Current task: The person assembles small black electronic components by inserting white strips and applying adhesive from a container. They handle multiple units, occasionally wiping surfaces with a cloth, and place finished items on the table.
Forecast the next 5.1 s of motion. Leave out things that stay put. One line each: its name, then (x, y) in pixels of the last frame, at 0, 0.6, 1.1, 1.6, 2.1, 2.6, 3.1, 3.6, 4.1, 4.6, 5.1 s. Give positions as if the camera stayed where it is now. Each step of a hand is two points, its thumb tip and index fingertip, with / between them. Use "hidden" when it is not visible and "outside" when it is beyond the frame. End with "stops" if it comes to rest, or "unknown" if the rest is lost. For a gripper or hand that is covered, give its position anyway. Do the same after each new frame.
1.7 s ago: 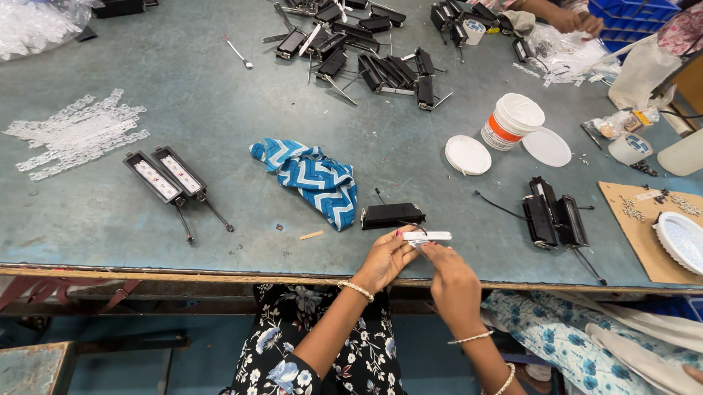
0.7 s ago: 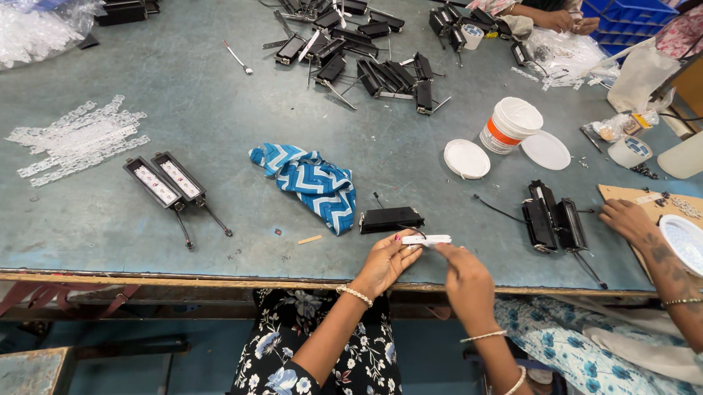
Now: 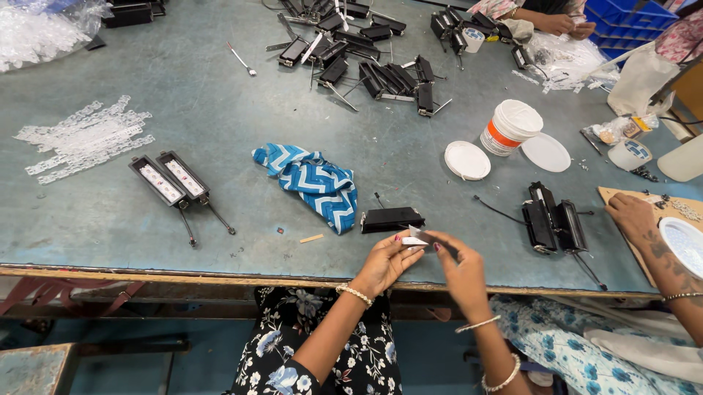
metal scraper: (433, 240) (423, 253) (413, 258) (452, 241) (451, 240) (437, 240) (433, 241) (432, 241) (445, 245) (446, 244) (452, 239)
left hand: (399, 237)/(415, 232) (397, 235)/(414, 231) (388, 227)/(417, 233) (410, 243)/(418, 234) (410, 247)/(412, 230) stops
right hand: (438, 247)/(430, 234) (426, 259)/(417, 242) (430, 270)/(414, 254) (459, 252)/(452, 240) (460, 250)/(451, 237) (453, 249)/(440, 239) (452, 251)/(438, 240) (448, 249)/(435, 240) (463, 248)/(450, 242) (467, 250)/(453, 243) (469, 248)/(456, 241)

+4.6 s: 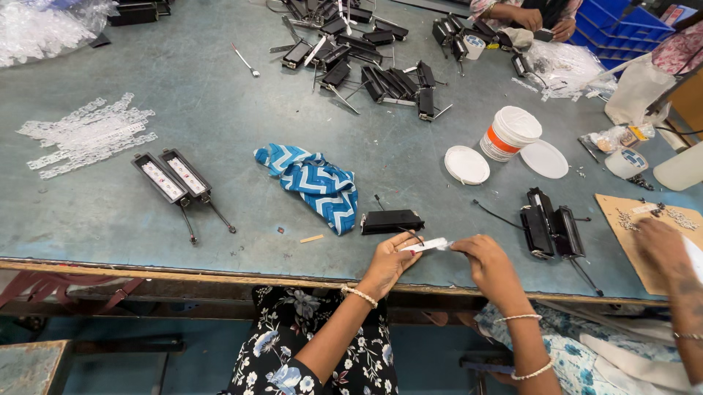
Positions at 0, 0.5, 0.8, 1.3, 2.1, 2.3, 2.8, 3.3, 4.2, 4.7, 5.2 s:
white LED strip: (424, 245) (425, 246) (425, 244) (427, 242) (425, 244) (424, 244) (428, 241) (410, 254) (393, 251) (395, 259) (390, 252)
metal scraper: (448, 247) (454, 242) (454, 236) (491, 205) (477, 185) (475, 182) (481, 182) stops
black light housing: (392, 222) (392, 222) (392, 222) (392, 222) (392, 222) (392, 222) (390, 220) (394, 223) (410, 235) stops
left hand: (412, 251)/(416, 232) (414, 252)/(417, 233) (415, 252)/(418, 233) (415, 250)/(418, 231) (414, 252)/(416, 231) (411, 251)/(414, 231) (410, 241)/(413, 230) (388, 252)/(385, 231) (371, 232)/(378, 238) (376, 237)/(380, 235) (386, 247)/(387, 240)
right hand: (469, 253)/(455, 246) (471, 251)/(458, 244) (471, 246)/(458, 237) (502, 212)/(498, 198) (485, 188)/(492, 183) (473, 187)/(480, 173) (401, 214)/(392, 205) (411, 226)/(404, 213) (419, 240)/(419, 232) (416, 240)/(418, 232) (414, 234)/(420, 229)

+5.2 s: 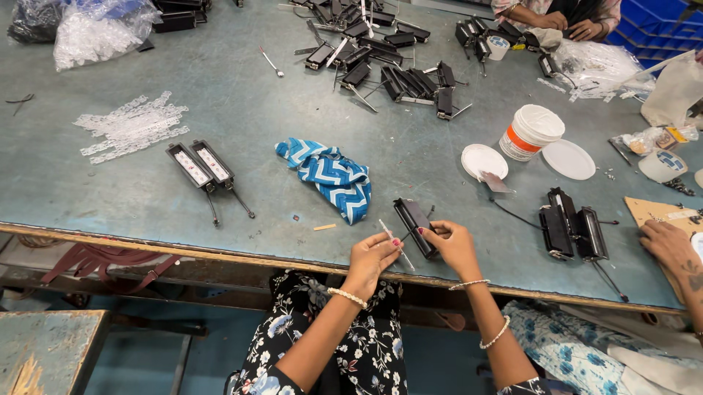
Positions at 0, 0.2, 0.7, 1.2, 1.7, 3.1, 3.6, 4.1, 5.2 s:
white LED strip: (398, 246) (398, 242) (393, 233) (396, 230) (394, 222) (395, 218) (395, 213) (396, 207) (403, 211)
black light housing: (417, 227) (417, 226) (421, 227) (417, 223) (422, 218) (421, 219) (421, 213) (421, 206) (434, 211)
left hand: (393, 241)/(395, 234) (393, 238)/(394, 234) (387, 227)/(392, 226) (391, 225)/(395, 224) (390, 217)/(394, 216) (392, 208)/(395, 214) unknown
right hand: (423, 230)/(429, 226) (423, 231)/(429, 226) (431, 211)/(435, 226) (431, 207)/(435, 211) (434, 210)/(433, 209) (421, 213)/(436, 214) unknown

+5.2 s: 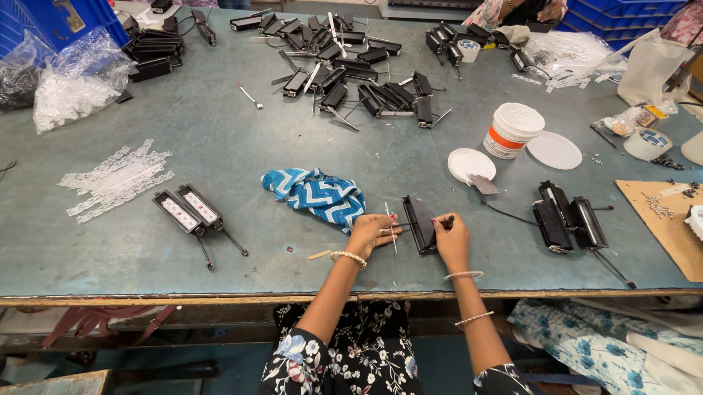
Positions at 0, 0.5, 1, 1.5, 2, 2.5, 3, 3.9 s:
left hand: (390, 220)/(394, 219) (389, 219)/(391, 220) (391, 217)/(391, 222) (391, 218)/(384, 225) (429, 245)/(414, 190) (390, 143)/(398, 147) (345, 210)/(348, 182) (315, 197)/(323, 162)

